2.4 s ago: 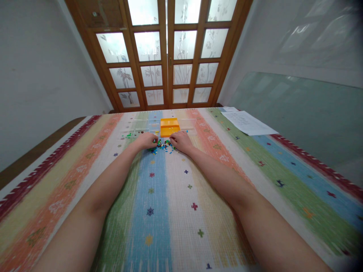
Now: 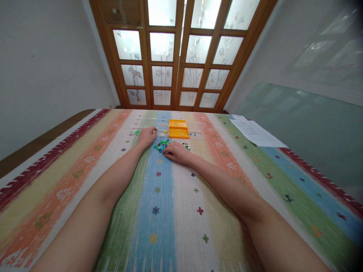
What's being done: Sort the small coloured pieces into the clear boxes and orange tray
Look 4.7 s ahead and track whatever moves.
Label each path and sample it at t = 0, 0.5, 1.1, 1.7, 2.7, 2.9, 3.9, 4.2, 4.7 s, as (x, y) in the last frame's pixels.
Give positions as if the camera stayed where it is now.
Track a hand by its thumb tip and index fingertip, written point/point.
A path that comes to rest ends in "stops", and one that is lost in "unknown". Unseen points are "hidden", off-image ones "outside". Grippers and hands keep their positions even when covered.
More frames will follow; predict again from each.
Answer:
small yellow piece: (164, 153) (167, 140) (165, 130) hidden hidden hidden hidden hidden hidden
small yellow piece: hidden hidden hidden hidden hidden (174, 143) (170, 136) (167, 131) hidden
left hand: (157, 131)/(157, 131) (157, 132)/(157, 132) (158, 134)/(159, 134) (160, 135)/(161, 135) (162, 136)/(163, 137) (162, 137)/(163, 137) (160, 144)/(161, 144) stops
right hand: (165, 155)/(163, 156) (166, 142)/(166, 143) (164, 130)/(165, 131) (177, 144)/(176, 145) (175, 145)/(174, 145) (175, 145)/(175, 146) (171, 136)/(171, 137) (168, 130)/(167, 131) (180, 137)/(178, 138)

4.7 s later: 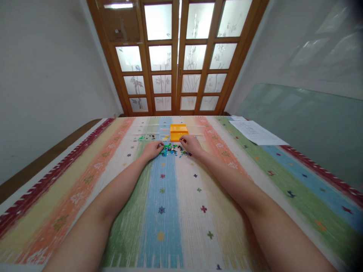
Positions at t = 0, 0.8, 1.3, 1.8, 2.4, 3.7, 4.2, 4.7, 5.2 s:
small green piece: hidden hidden hidden hidden hidden hidden (162, 147) (155, 139) (137, 136)
left hand: (163, 147)/(164, 146) (162, 146)/(164, 147) (162, 146)/(164, 146) (163, 146)/(164, 147) (162, 146)/(163, 146) (161, 150)/(163, 148) (161, 149)/(162, 149) (155, 141)/(155, 140) (137, 136)/(136, 136)
right hand: (182, 140)/(180, 141) (195, 143)/(192, 143) (185, 146)/(184, 148) (182, 146)/(181, 148) (184, 146)/(182, 147) (190, 139)/(187, 134) (189, 141)/(186, 137) (188, 142)/(185, 139) (187, 143)/(183, 143)

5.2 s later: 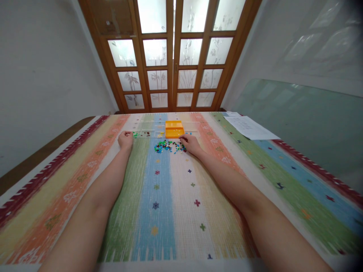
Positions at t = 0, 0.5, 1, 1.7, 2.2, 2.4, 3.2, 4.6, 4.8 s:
small dark red piece: hidden hidden hidden (156, 143) (149, 134) (148, 135) hidden hidden hidden
left hand: (132, 134)/(131, 134) (149, 138)/(149, 139) (157, 147)/(158, 146) (156, 143)/(157, 143) (149, 134)/(148, 134) (147, 133)/(146, 134) (148, 135)/(148, 136) (155, 144)/(154, 145) (155, 144)/(154, 145)
right hand: (182, 140)/(178, 140) (182, 140)/(178, 140) (181, 140)/(178, 141) (181, 140)/(178, 141) (181, 140)/(178, 141) (181, 141)/(178, 141) (181, 141)/(178, 141) (176, 153)/(175, 152) (175, 150)/(174, 151)

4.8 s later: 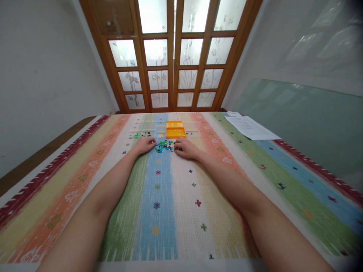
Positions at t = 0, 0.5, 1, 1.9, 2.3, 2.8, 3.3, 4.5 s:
small blue piece: (175, 149) (174, 146) (191, 133) hidden hidden hidden hidden hidden
small green piece: hidden hidden hidden hidden (156, 147) (155, 142) (134, 132) hidden
left hand: (156, 144)/(155, 145) (156, 144)/(155, 145) (156, 144)/(155, 145) (153, 147)/(156, 147) (155, 150)/(157, 149) (155, 145)/(155, 145) (133, 132)/(131, 131) (159, 147)/(159, 147)
right hand: (176, 150)/(175, 151) (175, 150)/(175, 152) (192, 132)/(191, 133) (196, 132)/(193, 132) (194, 134)/(191, 133) (193, 134)/(191, 134) (192, 136)/(188, 135) (191, 137)/(188, 135)

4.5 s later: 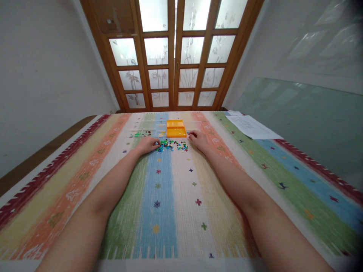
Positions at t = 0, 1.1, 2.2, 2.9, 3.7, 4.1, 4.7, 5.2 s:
small green piece: hidden (161, 143) (144, 133) hidden hidden hidden hidden hidden
small dark piece: hidden hidden hidden hidden hidden (160, 141) (172, 142) (185, 131)
left hand: (160, 146)/(160, 146) (161, 146)/(161, 146) (145, 132)/(145, 133) (157, 142)/(159, 141) (158, 145)/(158, 145) (161, 143)/(160, 144) (173, 143)/(171, 144) (168, 145)/(168, 146)
right hand: (192, 136)/(188, 134) (179, 150)/(181, 153) (174, 144)/(176, 147) (183, 133)/(185, 136) (186, 132)/(185, 131) (180, 136)/(180, 137) (174, 143)/(175, 142) (185, 131)/(187, 132)

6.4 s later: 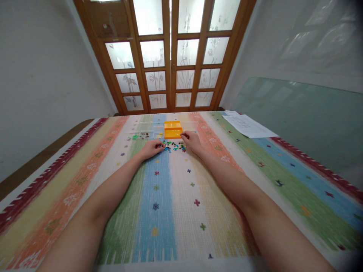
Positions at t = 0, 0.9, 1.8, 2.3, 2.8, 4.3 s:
small orange piece: hidden (168, 150) (177, 130) hidden hidden hidden
small green piece: hidden hidden hidden hidden (156, 148) (141, 134)
left hand: (164, 149)/(165, 149) (161, 144)/(162, 145) (158, 151)/(158, 150) (158, 152)/(158, 150) (157, 151)/(158, 151) (142, 133)/(142, 133)
right hand: (182, 136)/(180, 136) (169, 152)/(167, 153) (179, 132)/(176, 131) (170, 141)/(168, 142) (172, 142)/(169, 143) (173, 141)/(171, 142)

